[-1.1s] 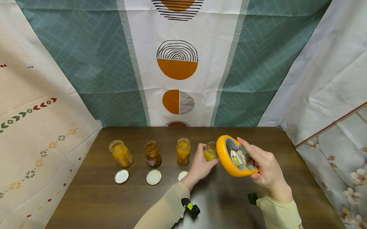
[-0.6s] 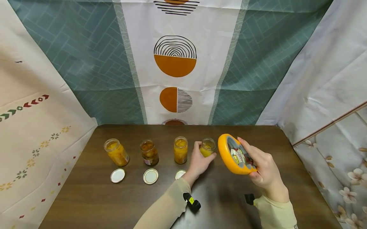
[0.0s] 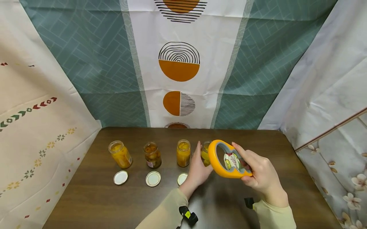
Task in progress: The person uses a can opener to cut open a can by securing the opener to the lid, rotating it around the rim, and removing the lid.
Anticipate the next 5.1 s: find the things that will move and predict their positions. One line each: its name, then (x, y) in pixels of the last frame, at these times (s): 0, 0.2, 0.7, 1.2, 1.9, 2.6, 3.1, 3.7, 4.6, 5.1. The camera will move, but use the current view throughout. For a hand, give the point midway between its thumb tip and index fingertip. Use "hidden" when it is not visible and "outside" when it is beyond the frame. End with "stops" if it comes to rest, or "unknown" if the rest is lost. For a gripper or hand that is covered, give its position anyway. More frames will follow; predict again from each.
orange and gray jar opener: (229, 160) (226, 161) (215, 166) (212, 168) (207, 169) (208, 172) (228, 151) (227, 151) (243, 137) (252, 152)
metal jar lid with printed top: (232, 161) (230, 162) (220, 168) (217, 170) (213, 170) (215, 171) (212, 175) (212, 182) stops
left hand: (206, 150) (202, 150) (206, 157) (210, 162) (209, 163) (210, 166) (216, 175) (215, 182) (218, 182) (210, 175)
right hand: (236, 162) (233, 164) (224, 167) (219, 169) (213, 166) (218, 163) (234, 153) (233, 152) (244, 146) (256, 165)

